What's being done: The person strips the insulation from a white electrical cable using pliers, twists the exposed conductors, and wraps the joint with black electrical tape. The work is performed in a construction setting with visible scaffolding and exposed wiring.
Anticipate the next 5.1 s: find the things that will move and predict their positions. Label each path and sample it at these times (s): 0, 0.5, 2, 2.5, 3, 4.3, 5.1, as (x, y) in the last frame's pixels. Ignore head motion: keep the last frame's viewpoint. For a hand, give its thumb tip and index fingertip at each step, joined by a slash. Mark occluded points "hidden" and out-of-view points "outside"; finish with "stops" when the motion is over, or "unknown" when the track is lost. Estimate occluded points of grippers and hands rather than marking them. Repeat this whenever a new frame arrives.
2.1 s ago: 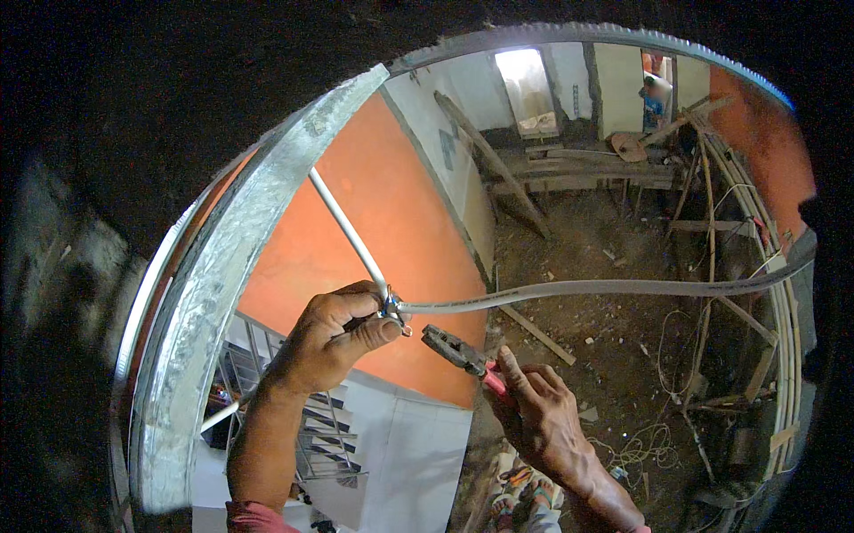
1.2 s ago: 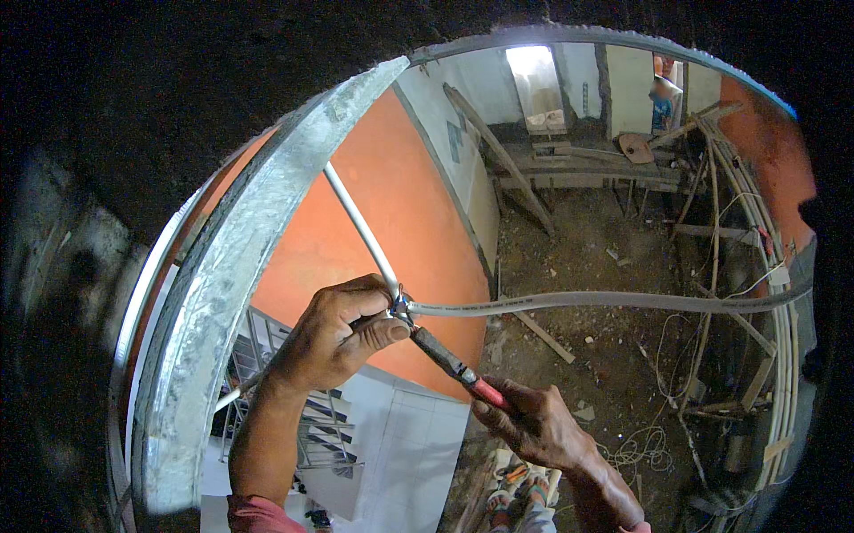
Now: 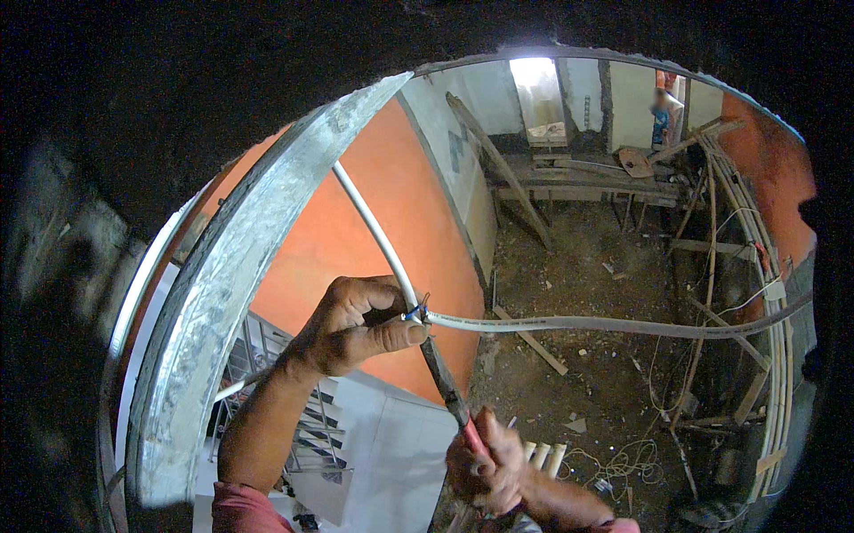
red-handled pliers: (459, 410) (478, 386) (462, 398) (476, 389) (476, 384) (479, 383) (496, 381)
right hand: (494, 405)/(478, 467) (480, 421)/(482, 393) (465, 432)/(449, 430) (482, 428)/(490, 375) (482, 415)/(486, 364) (485, 407)/(508, 353) (499, 410)/(502, 395)

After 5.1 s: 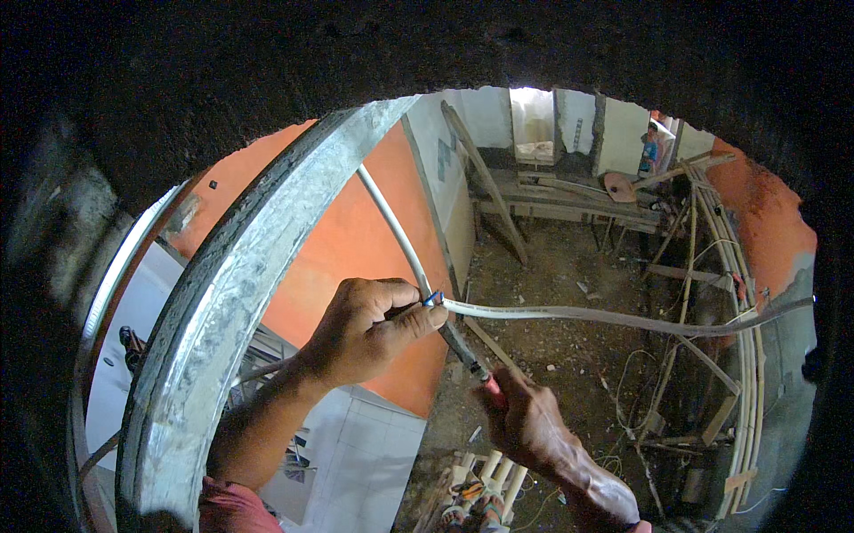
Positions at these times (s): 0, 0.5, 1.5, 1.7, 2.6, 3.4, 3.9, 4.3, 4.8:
red-handled pliers: (480, 373) (453, 392) (460, 379) (464, 379) (457, 396) (480, 373) (481, 374) (474, 384) (536, 392)
spliced white electrical cables: (432, 300) (413, 302) (423, 306) (427, 304) (420, 304) (437, 300) (437, 298) (437, 298) (429, 303)
left hand: (438, 319)/(420, 327) (420, 312)/(413, 325) (419, 296)/(417, 323) (428, 306)/(416, 323) (428, 320)/(409, 326) (445, 311)/(427, 318) (447, 308)/(437, 314) (447, 308)/(427, 322) (425, 304)/(419, 327)
right hand: (482, 400)/(485, 388) (447, 422)/(440, 412) (460, 408)/(469, 374) (468, 409)/(469, 386) (449, 428)/(441, 414) (495, 402)/(506, 354) (485, 390)/(491, 379) (459, 413)/(470, 429) (500, 393)/(507, 375)

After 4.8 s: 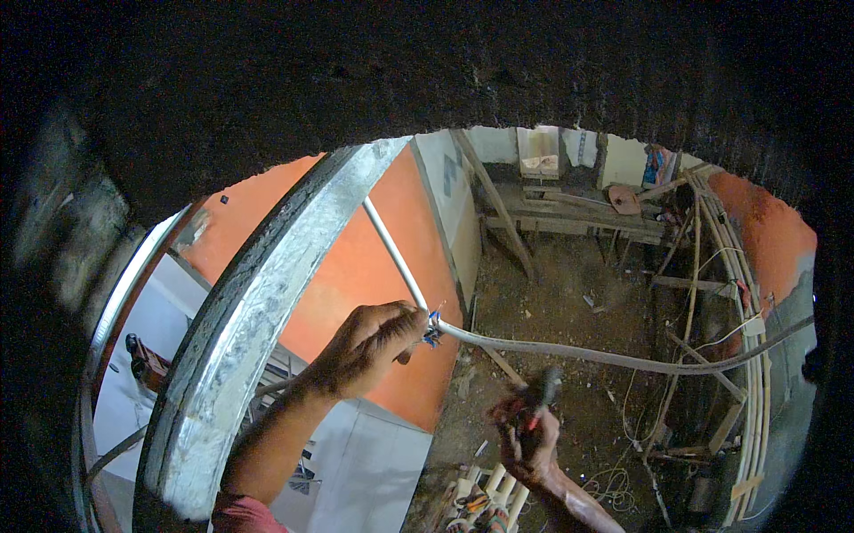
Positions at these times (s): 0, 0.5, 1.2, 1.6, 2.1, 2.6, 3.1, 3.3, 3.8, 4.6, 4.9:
red-handled pliers: (536, 406) (587, 292) (519, 396) (460, 401) (463, 410) (476, 405) (483, 363) (478, 359) (473, 350) (491, 361) (493, 471)
spliced white electrical cables: (432, 322) (424, 327) (413, 325) (414, 323) (408, 320) (416, 309) (432, 297) (433, 298) (429, 292) (426, 306) (418, 319)
left hand: (429, 324)/(423, 345) (428, 349)/(415, 348) (409, 302)/(410, 305) (406, 303)/(408, 317) (417, 346)/(393, 298) (398, 338)/(400, 297) (412, 329)/(417, 286) (412, 331)/(417, 288) (427, 316)/(418, 304) (410, 309)/(411, 303) (400, 429)/(394, 408)
right hand: (502, 407)/(508, 390) (513, 311)/(528, 280) (480, 397)/(481, 394) (453, 428)/(459, 409) (453, 436)/(458, 419) (452, 435)/(471, 432) (460, 401)/(483, 386) (463, 398)/(484, 381) (474, 371)/(496, 352) (491, 380)/(494, 357) (484, 489)/(485, 490)

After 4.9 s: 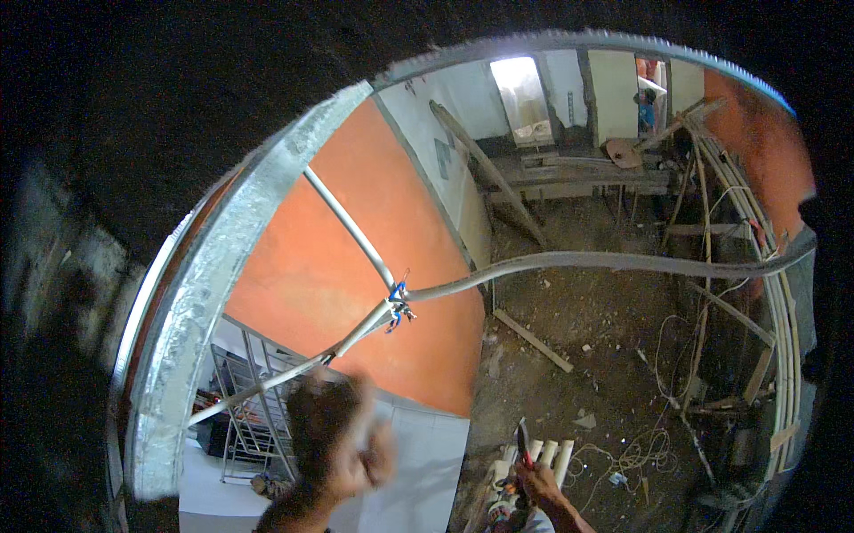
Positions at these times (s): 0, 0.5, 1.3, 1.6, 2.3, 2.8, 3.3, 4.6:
red-handled pliers: (526, 456) (546, 512) (549, 474) (538, 470) (538, 469) (538, 469) (538, 469) hidden
roll of black electrical tape: hidden hidden hidden hidden (496, 480) (500, 475) (471, 470) (479, 418)
left hand: (400, 429)/(390, 408) outside outside outside outside (468, 520)/(465, 513) (463, 483)/(457, 477) (455, 446)/(449, 437)
right hand: (520, 475)/(521, 475) (544, 519)/(542, 531) (551, 481)/(557, 479) (541, 477)/(544, 470) (497, 482)/(497, 479) (510, 475)/(497, 477) (483, 472)/(476, 478) (493, 415)/(490, 427)

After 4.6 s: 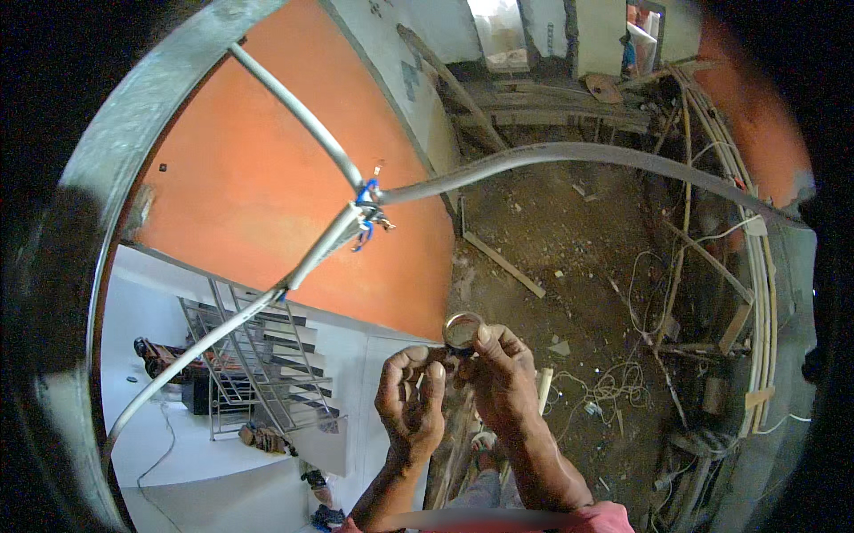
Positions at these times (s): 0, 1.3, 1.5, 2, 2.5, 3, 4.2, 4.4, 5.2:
roll of black electrical tape: (463, 333) (402, 287) (456, 320) (469, 298) (468, 239) (440, 228) (457, 195) (442, 184) (451, 204)
spliced white electrical cables: (368, 201) (368, 201) (368, 201) (368, 201) (368, 201) (363, 209) (394, 172) (387, 165) (365, 209)
left hand: (438, 367)/(430, 357) (386, 300)/(381, 308) (421, 314)/(407, 323) (401, 319)/(400, 327) (354, 255)/(332, 245) (364, 246)/(339, 206) (388, 236)/(375, 170) (389, 222)/(374, 166) (376, 237)/(353, 208)
right hand: (479, 329)/(476, 345) (443, 323)/(451, 291) (422, 341)/(434, 289) (437, 322)/(447, 308) (437, 249)/(447, 232) (408, 244)/(416, 225) (435, 214)/(430, 224) (433, 208)/(421, 213) (418, 227)/(445, 221)

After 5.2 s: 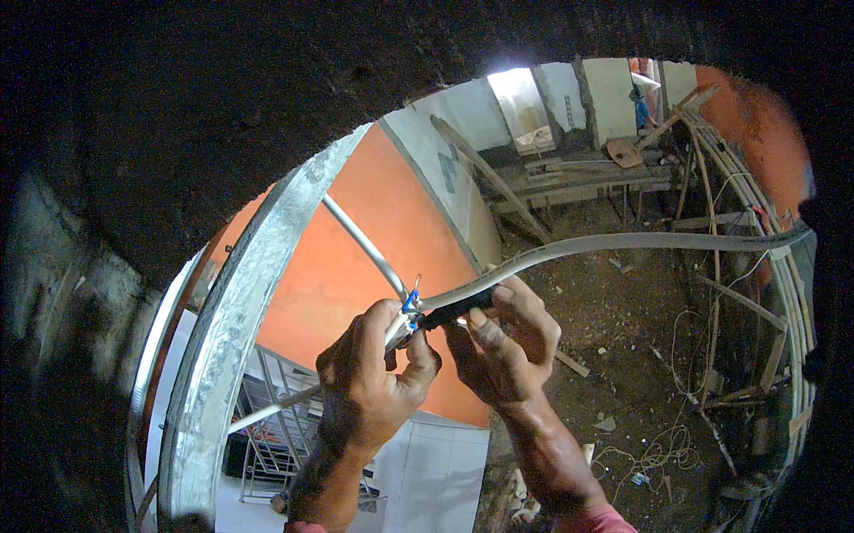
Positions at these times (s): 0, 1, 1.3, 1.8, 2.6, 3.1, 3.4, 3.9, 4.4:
roll of black electrical tape: (474, 304) (457, 344) (459, 333) (440, 342) (493, 319) (462, 295) (458, 309) (452, 332) (445, 292)
spliced white electrical cables: (411, 309) (443, 292) (436, 293) (429, 291) (432, 297) (421, 302) (432, 291) (432, 288) (435, 271)
left hand: (419, 329)/(402, 308) (438, 312)/(431, 291) (429, 311)/(424, 299) (437, 295)/(430, 321) (439, 310)/(427, 323) (426, 314)/(421, 321) (433, 306)/(424, 292) (421, 309)/(424, 281) (425, 307)/(428, 277)
right hand: (451, 322)/(468, 317) (454, 361)/(450, 354) (477, 336)/(463, 338) (430, 365)/(445, 352) (526, 330)/(491, 310) (505, 296)/(458, 288) (411, 341)/(417, 315) (439, 359)/(447, 339) (453, 285)/(437, 298)

